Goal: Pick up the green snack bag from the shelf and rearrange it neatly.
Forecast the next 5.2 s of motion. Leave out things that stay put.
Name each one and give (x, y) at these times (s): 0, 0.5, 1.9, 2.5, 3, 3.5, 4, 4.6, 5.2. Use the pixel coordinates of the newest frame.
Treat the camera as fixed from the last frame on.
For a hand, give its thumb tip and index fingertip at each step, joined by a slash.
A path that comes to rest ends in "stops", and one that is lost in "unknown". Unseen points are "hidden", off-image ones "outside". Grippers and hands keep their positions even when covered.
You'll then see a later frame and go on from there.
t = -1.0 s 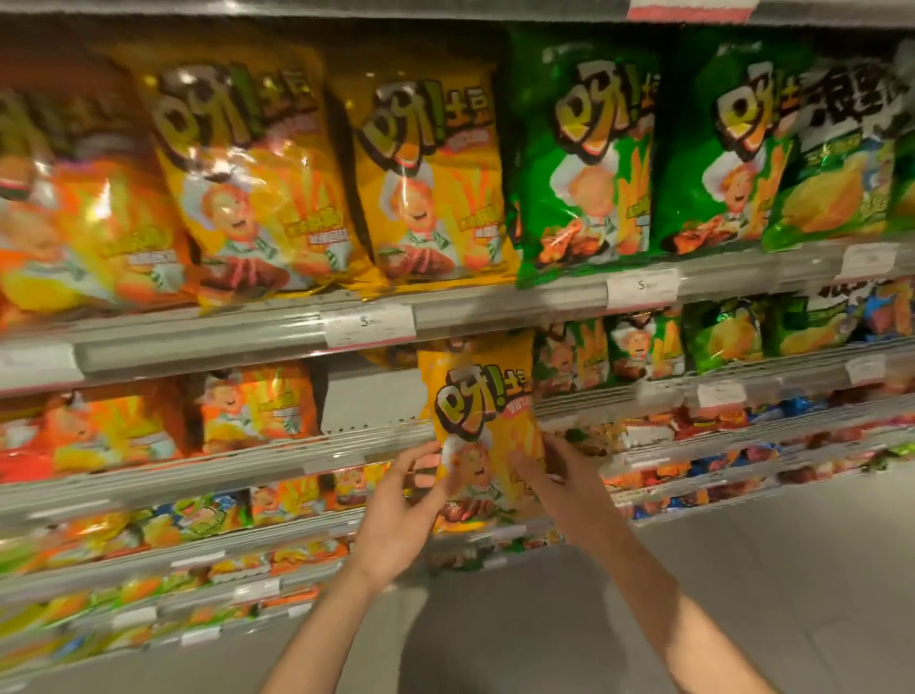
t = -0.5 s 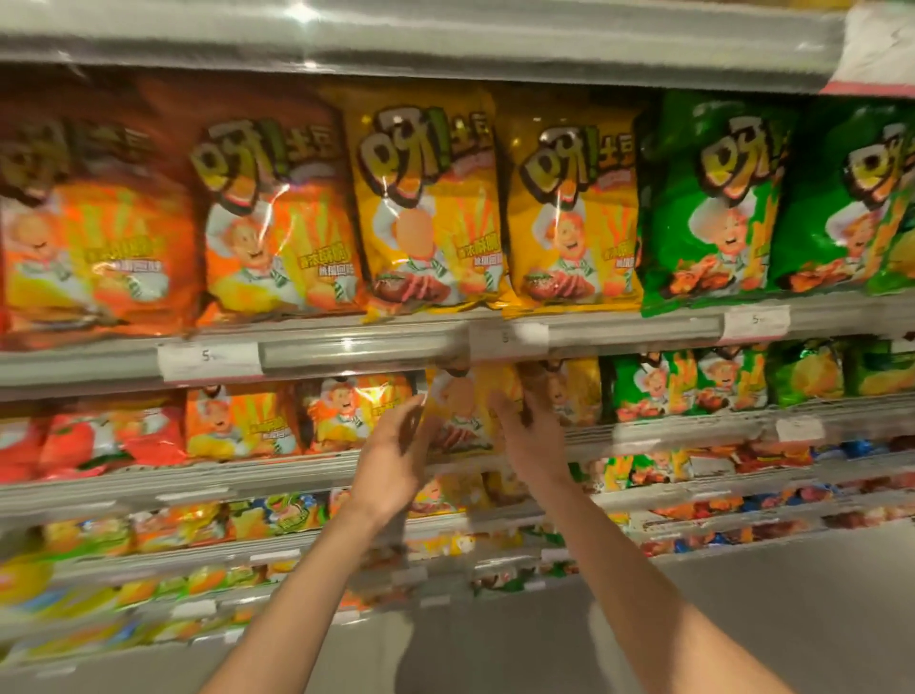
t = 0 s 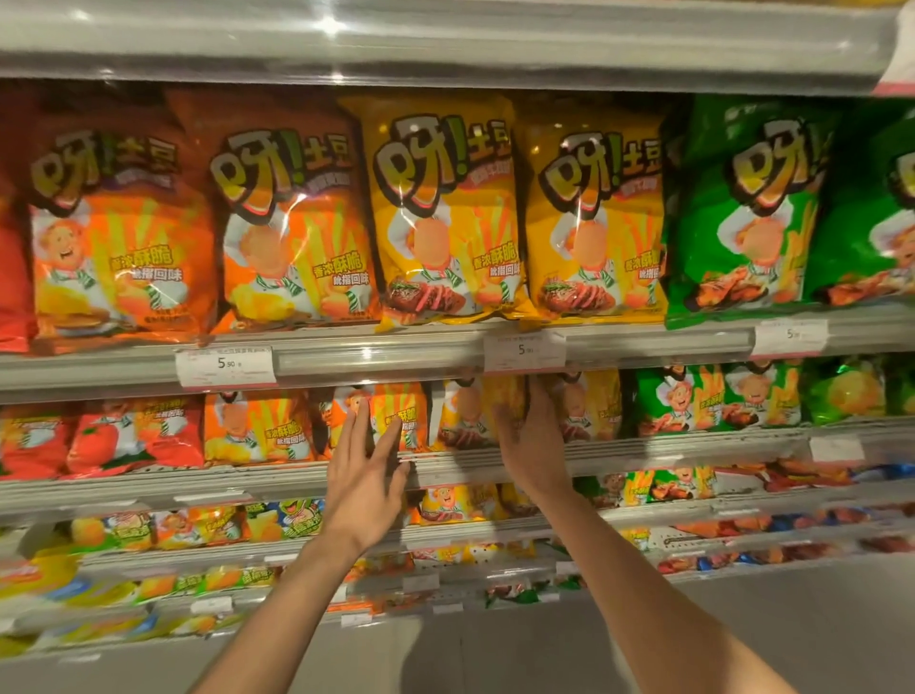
green and white snack bag: (283, 519) (283, 519) (283, 519) (283, 519) (283, 519) (285, 513) (280, 536) (225, 571) (133, 584)
orange snack bag with chef: (196, 527) (196, 527) (196, 527) (196, 527) (196, 527) (196, 527) (196, 527) (196, 527) (214, 514)
left hand: (406, 460)/(393, 415) (386, 463)/(378, 430) (37, 593)/(43, 563) (110, 582)/(120, 560) (224, 546)/(224, 526) (264, 509)/(260, 500) (248, 550)/(246, 541) (205, 592)/(195, 567) (108, 603)/(97, 582)
right hand: (496, 407)/(524, 374) (510, 434)/(526, 410) (266, 584)/(256, 572) (275, 558)/(273, 559) (297, 545)/(320, 533) (289, 516)/(310, 502) (285, 554)/(309, 544) (227, 620)/(244, 600) (202, 530)/(234, 504)

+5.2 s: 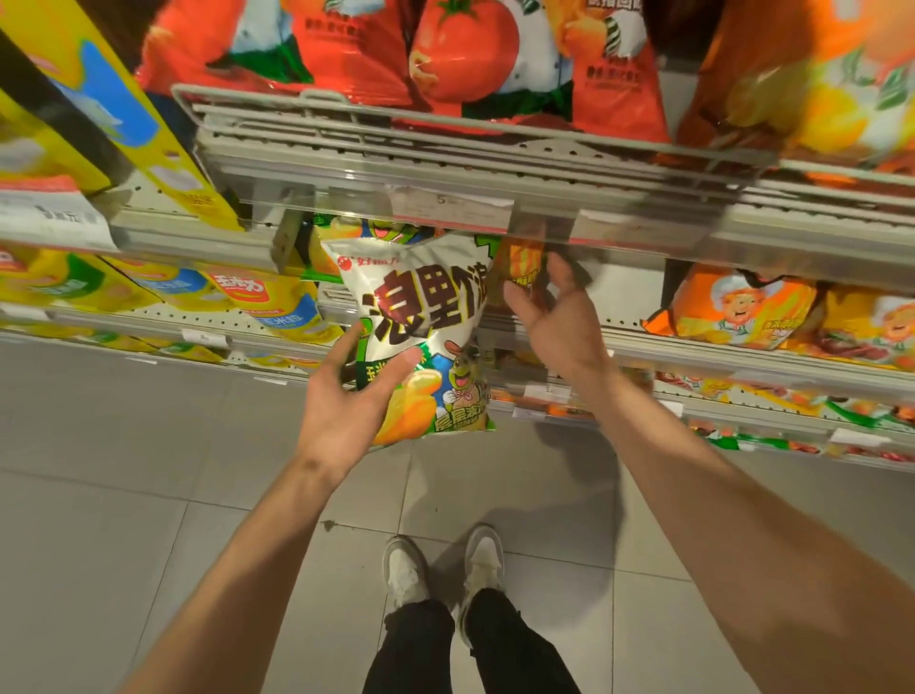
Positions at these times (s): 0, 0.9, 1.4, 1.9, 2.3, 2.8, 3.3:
green and white snack bag: (419, 336) (467, 330) (472, 312) (481, 302) (487, 288) (479, 268) (479, 269)
orange snack bag with chef: (515, 268) (611, 290) stops
left hand: (410, 355)/(374, 323) (457, 332)/(416, 304) (467, 307)/(425, 290) (467, 290)/(425, 269) (476, 284)/(427, 248) (452, 286)/(437, 256) (454, 306)/(442, 264)
right hand: (504, 286)/(528, 260) (652, 300)/(664, 287) (599, 315)/(608, 303) (598, 313)/(608, 287) (513, 296)/(519, 284) (504, 278)/(526, 254) (497, 311)/(530, 256)

